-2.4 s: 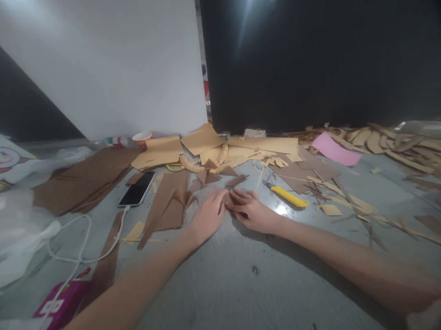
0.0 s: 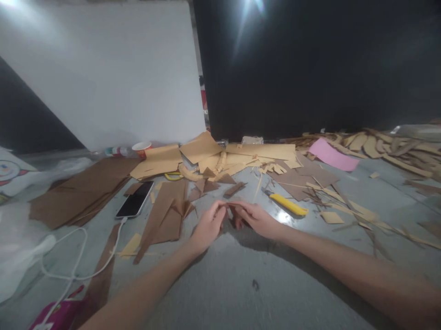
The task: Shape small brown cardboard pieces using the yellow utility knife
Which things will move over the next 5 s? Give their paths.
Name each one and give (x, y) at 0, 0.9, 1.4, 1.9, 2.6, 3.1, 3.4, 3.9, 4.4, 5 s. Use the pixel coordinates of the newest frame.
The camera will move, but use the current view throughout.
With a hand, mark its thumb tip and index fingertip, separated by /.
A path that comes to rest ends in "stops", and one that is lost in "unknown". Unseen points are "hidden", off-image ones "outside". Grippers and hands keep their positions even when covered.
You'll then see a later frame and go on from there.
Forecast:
left hand: (224, 207)/(227, 209) (229, 206)/(227, 218) (229, 209)/(226, 222) (234, 214)/(229, 227) (237, 216)/(230, 226) (236, 216)/(234, 225) (236, 216)/(234, 226) (236, 215)/(231, 226) (235, 215)/(228, 226) (232, 214)/(227, 224)
right hand: (235, 208)/(228, 208) (232, 218)/(230, 219) (234, 209)/(238, 218) (233, 211)/(238, 214) (234, 210)/(234, 206) (234, 210)/(235, 207) (235, 210)/(234, 207) (236, 209)/(235, 208) (232, 215)/(235, 213) (235, 211)/(237, 219)

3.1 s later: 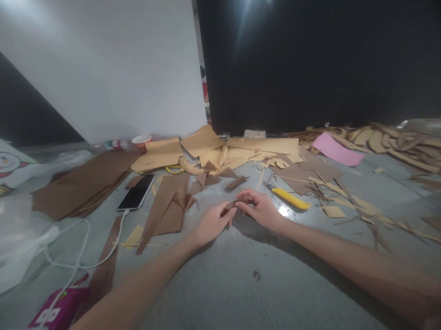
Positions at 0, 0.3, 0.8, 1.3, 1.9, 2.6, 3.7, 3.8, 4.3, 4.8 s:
left hand: (237, 209)/(235, 218) (238, 209)/(235, 219) (237, 208)/(232, 219) (236, 208)/(229, 219) (233, 207)/(229, 217) (235, 206)/(227, 215) (236, 217)/(243, 208) stops
right hand: (236, 203)/(236, 200) (237, 203)/(236, 201) (237, 202)/(236, 201) (233, 208)/(237, 206) (236, 205)/(238, 212) (239, 196)/(240, 205) (240, 200)/(238, 198) (241, 200)/(239, 198) (247, 201)/(239, 200) (251, 204)/(240, 206)

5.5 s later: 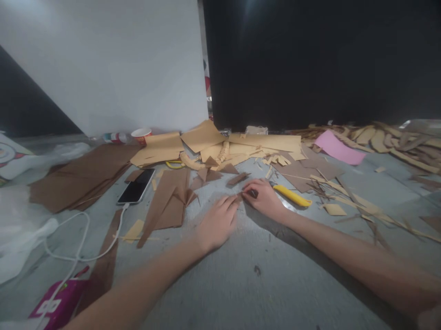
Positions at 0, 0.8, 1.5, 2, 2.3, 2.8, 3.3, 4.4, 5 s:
right hand: (244, 193)/(245, 196) (244, 198)/(244, 203) (252, 201)/(245, 205) (253, 199)/(243, 203) (252, 199)/(246, 205) (244, 204)/(237, 200) (239, 207)/(236, 202) (241, 199)/(243, 203) (240, 199)/(244, 205)

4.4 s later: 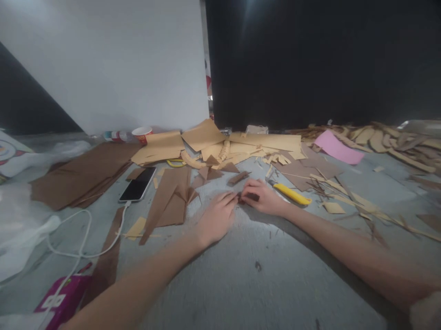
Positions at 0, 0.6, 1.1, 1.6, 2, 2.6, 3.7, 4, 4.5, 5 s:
right hand: (242, 198)/(244, 201) (240, 197)/(245, 203) (242, 195)/(246, 201) (240, 194)/(246, 200) (246, 196)/(254, 207) (244, 201)/(254, 209) (243, 200)/(244, 204) (244, 200)/(248, 206) (243, 201)/(245, 205) (240, 197)/(247, 203)

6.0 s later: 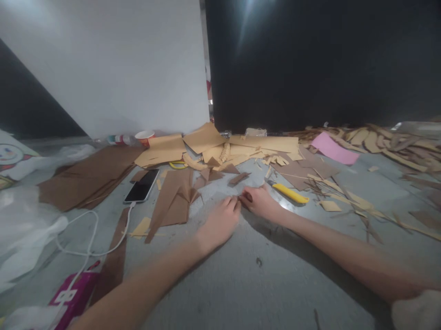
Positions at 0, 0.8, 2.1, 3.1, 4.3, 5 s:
right hand: (241, 197)/(244, 200) (247, 207)/(245, 207) (248, 190)/(245, 195) (243, 198)/(247, 202) (244, 195)/(247, 199) (246, 195)/(245, 198)

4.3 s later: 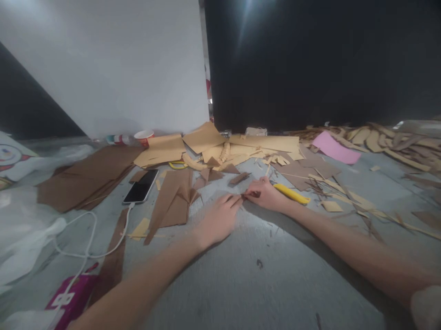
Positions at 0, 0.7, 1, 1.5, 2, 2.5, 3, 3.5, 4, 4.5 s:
small stack of brown cardboard pieces: (243, 196) (243, 196) (243, 196) (244, 196) (244, 196) (244, 197) (238, 195) (234, 198) (236, 200) (239, 199)
left hand: (235, 212)/(246, 202) (235, 212)/(244, 204) (235, 212)/(245, 203) (236, 212)/(245, 203) (233, 213)/(246, 199) (234, 210)/(245, 199) (232, 199)/(238, 196) (237, 198)/(232, 209) (239, 200)/(235, 209) (239, 201)/(233, 212)
right hand: (245, 195)/(247, 200) (246, 196)/(245, 198) (246, 197)/(247, 200) (247, 198)/(250, 202) (254, 200)/(253, 206) (247, 200)/(250, 202) (245, 193)/(245, 198) (236, 198)/(243, 206) (236, 198)/(242, 209) (245, 188)/(243, 196)

